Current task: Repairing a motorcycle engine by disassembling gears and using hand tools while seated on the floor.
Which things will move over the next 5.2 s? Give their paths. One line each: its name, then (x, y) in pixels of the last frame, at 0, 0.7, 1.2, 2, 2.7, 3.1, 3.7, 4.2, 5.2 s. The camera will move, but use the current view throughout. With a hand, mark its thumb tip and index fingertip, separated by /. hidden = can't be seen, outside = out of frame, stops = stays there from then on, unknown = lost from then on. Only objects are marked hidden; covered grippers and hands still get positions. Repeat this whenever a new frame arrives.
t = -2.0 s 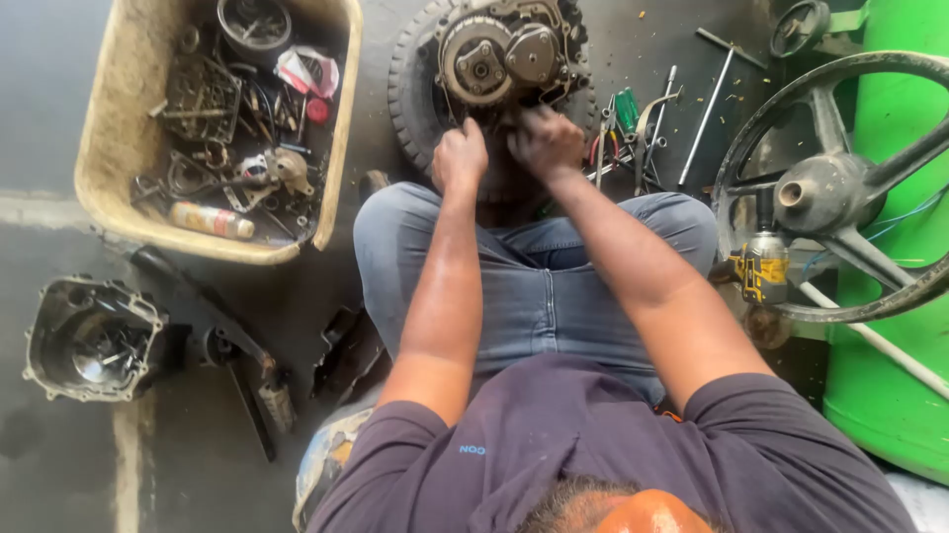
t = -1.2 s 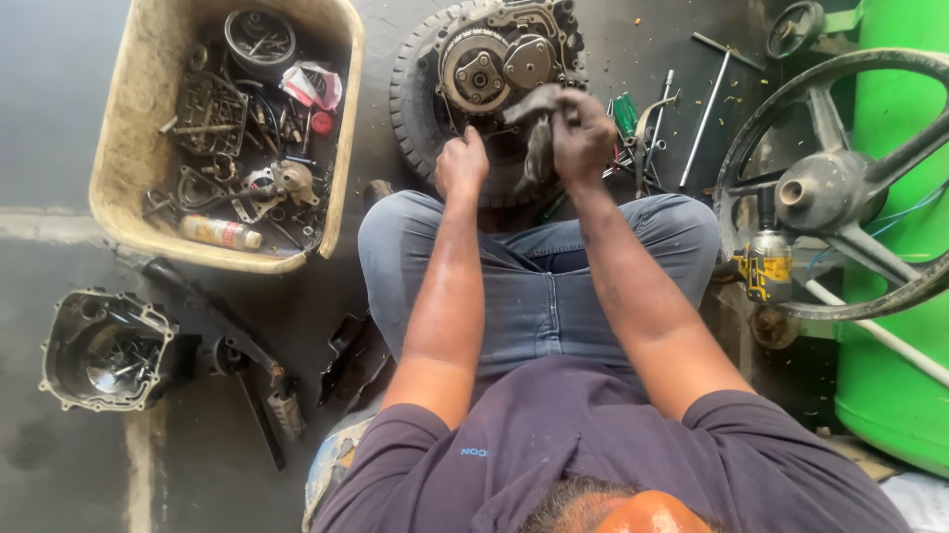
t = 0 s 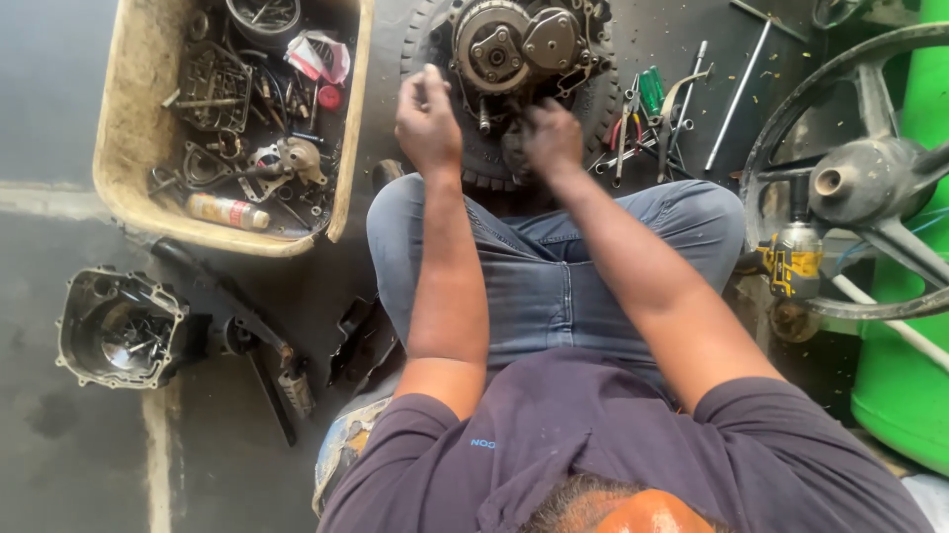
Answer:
dirty grey rag: (517, 144) (478, 131) (475, 128) (527, 152) (493, 164) (558, 121) (516, 139) (498, 189) (543, 159)
left hand: (429, 72)/(437, 79) (405, 61)/(421, 53) (410, 68)/(426, 62) (408, 71)/(406, 56) (447, 126)/(467, 125) (529, 165)/(563, 152) (534, 149)/(525, 94) (490, 153)/(489, 146) (532, 180)/(556, 188)
right hand: (527, 116)/(526, 109) (495, 101)/(477, 110) (481, 98)/(462, 102) (543, 102)/(532, 94) (524, 124)/(517, 117) (571, 107)/(544, 108) (543, 126)/(509, 119) (513, 208)/(498, 188) (539, 137)/(526, 129)

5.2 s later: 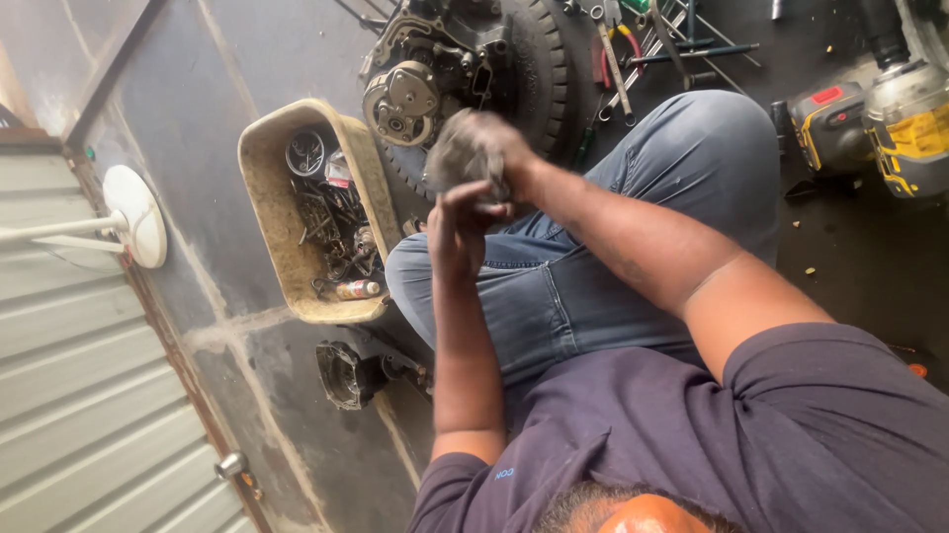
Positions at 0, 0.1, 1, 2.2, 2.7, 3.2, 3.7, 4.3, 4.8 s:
dirty grey rag: (466, 160) (416, 195) (488, 183) (498, 153) (481, 151) (487, 140) (480, 142) (477, 130) (504, 136)
left hand: (435, 208)/(478, 188) (434, 176)/(468, 178) (473, 171)/(481, 171) (386, 159)/(398, 161) (381, 159)/(396, 158) (381, 158)/(396, 157) (383, 156)/(400, 152) (382, 157)/(398, 154) (378, 156)/(391, 150)
right hand: (467, 129)/(453, 131) (441, 167)/(442, 202) (476, 106)/(480, 122) (492, 78)/(492, 70) (496, 64)/(498, 52) (510, 79)/(494, 70) (501, 68)/(487, 56) (492, 69)/(489, 56) (527, 108)/(520, 86)

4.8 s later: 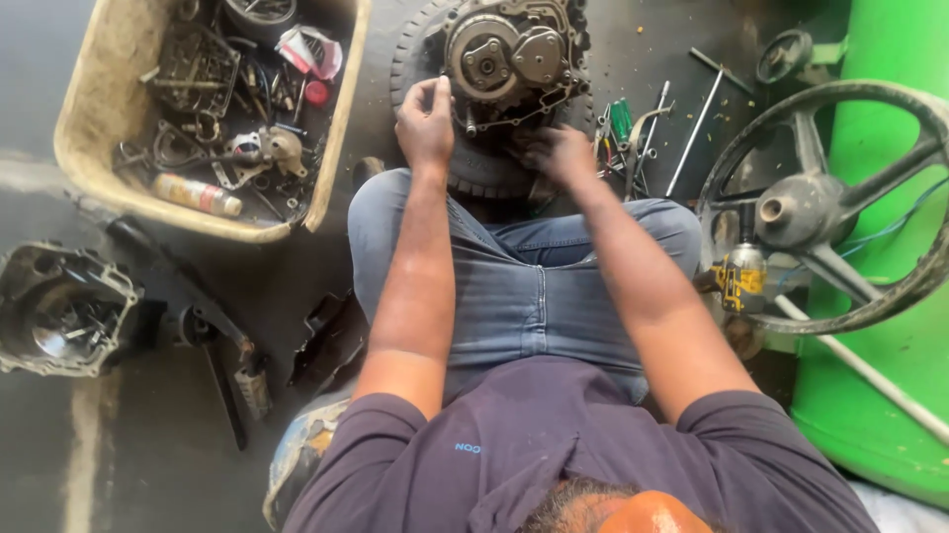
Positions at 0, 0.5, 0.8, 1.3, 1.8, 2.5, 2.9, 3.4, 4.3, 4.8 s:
dirty grey rag: (531, 155) (609, 149) (604, 175) (583, 189) (583, 189) (583, 189) (573, 193) (576, 178) (543, 145) (541, 159)
left hand: (442, 77)/(443, 84) (428, 76)/(432, 83) (418, 73)/(429, 82) (422, 75)/(434, 85) (424, 79)/(434, 86) stops
right hand: (533, 153)/(537, 136) (650, 101)/(649, 130) (654, 100)/(638, 137) (612, 137)/(610, 135) (585, 145)/(590, 141) (575, 154)/(591, 149) (571, 186)/(582, 180) (596, 118)/(598, 114) (553, 74)/(558, 70) (562, 109)/(568, 104)

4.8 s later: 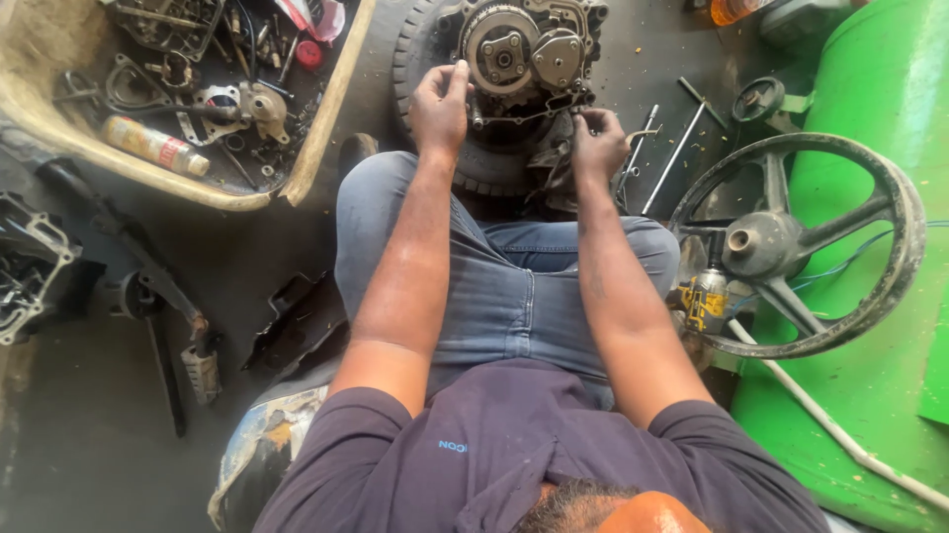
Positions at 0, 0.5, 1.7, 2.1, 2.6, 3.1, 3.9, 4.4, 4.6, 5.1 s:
dirty grey rag: (555, 163) (568, 164) (561, 144) (575, 146) (554, 146) (532, 162) (562, 156) (539, 155) (508, 174) (516, 179)
left hand: (461, 61)/(466, 73) (465, 64)/(468, 76) (459, 65)/(459, 75) (459, 58)/(461, 72) (480, 87)/(478, 98) (527, 155)/(509, 135) (477, 116)/(538, 139) (512, 146)/(536, 188) (492, 138)/(490, 145) (536, 156)/(544, 112)
right hand: (580, 115)/(587, 111) (584, 88)/(588, 83) (581, 83)/(587, 82) (573, 84)/(577, 80) (581, 117)/(582, 116) (552, 142)/(543, 136) (542, 165)/(543, 130) (543, 133)/(503, 145) (514, 145)/(495, 140) (496, 163)/(482, 151)

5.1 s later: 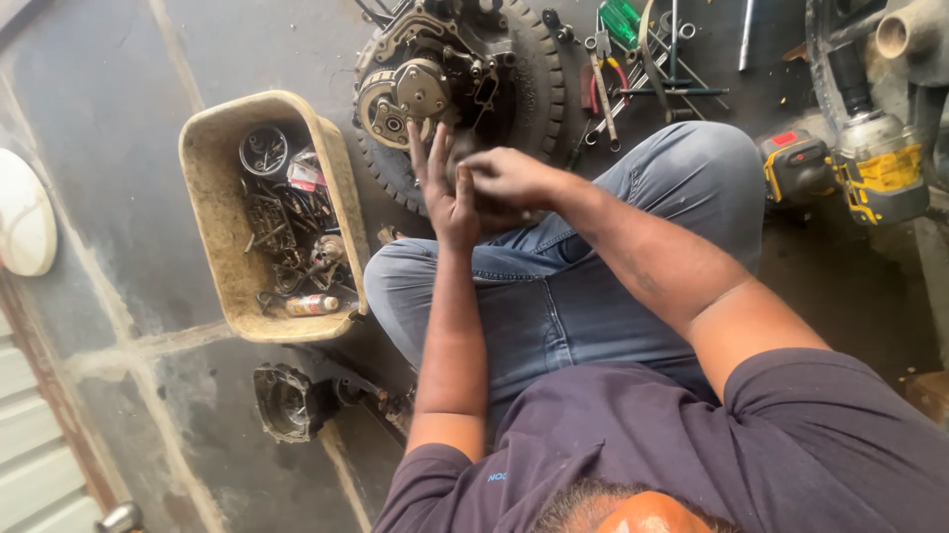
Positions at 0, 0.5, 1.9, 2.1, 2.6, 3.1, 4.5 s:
dirty grey rag: (482, 185) (490, 178) (484, 178) (482, 178) (481, 178) (480, 176) (503, 128)
round metal clutch and gear assembly: (405, 101) (422, 104) (423, 108) (426, 104) (425, 103) (434, 106) (433, 105)
left hand: (462, 169)/(440, 129) (448, 128)/(405, 67) (454, 94)/(399, 93) (453, 110)/(399, 79) (460, 99)/(400, 83) (445, 114)/(438, 59) (450, 123)/(429, 63)
right hand: (464, 180)/(458, 172) (508, 190)/(504, 185) (500, 188)/(489, 179) (500, 186)/(490, 178) (497, 189)/(486, 179) (496, 189)/(485, 177) (511, 138)/(504, 128)

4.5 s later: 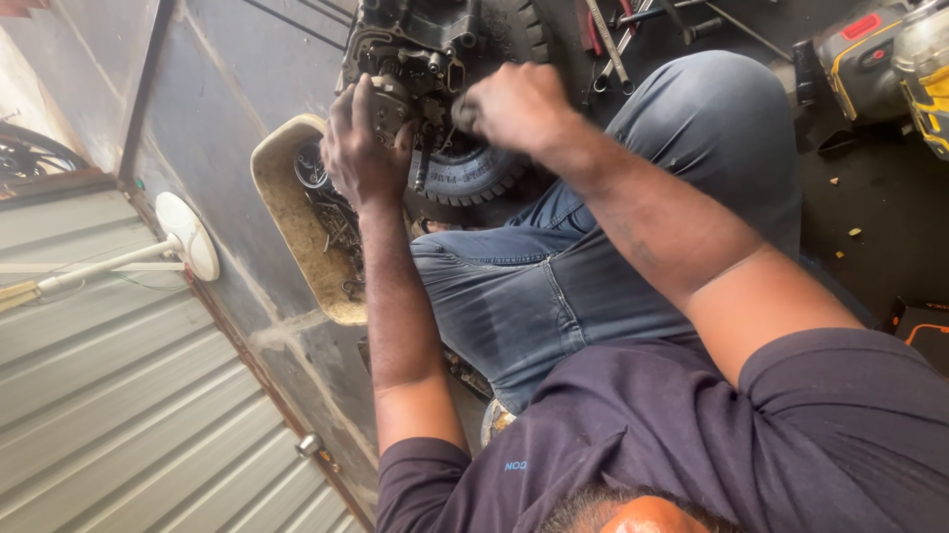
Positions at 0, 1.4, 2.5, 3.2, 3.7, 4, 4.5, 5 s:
dirty grey rag: (467, 114) (467, 123) (467, 131) (465, 136) (466, 136) (466, 136) (458, 108) (466, 62)
round metal clutch and gear assembly: (385, 114) (383, 115) (385, 112) (381, 111) (381, 110) (386, 111) (374, 111) (366, 108)
left hand: (412, 124)/(362, 77) (416, 140)/(339, 101) (416, 153)/(342, 96) (424, 124)/(332, 126) (420, 128)/(331, 124) (417, 130)/(337, 94) (408, 122)/(311, 114) (403, 131)/(296, 116)
right hand: (477, 123)/(470, 112) (475, 141)/(474, 113) (479, 143)/(473, 118) (475, 150)/(470, 124) (474, 151)/(471, 125) (475, 150)/(469, 128) (462, 126)/(457, 95) (470, 81)/(469, 42)

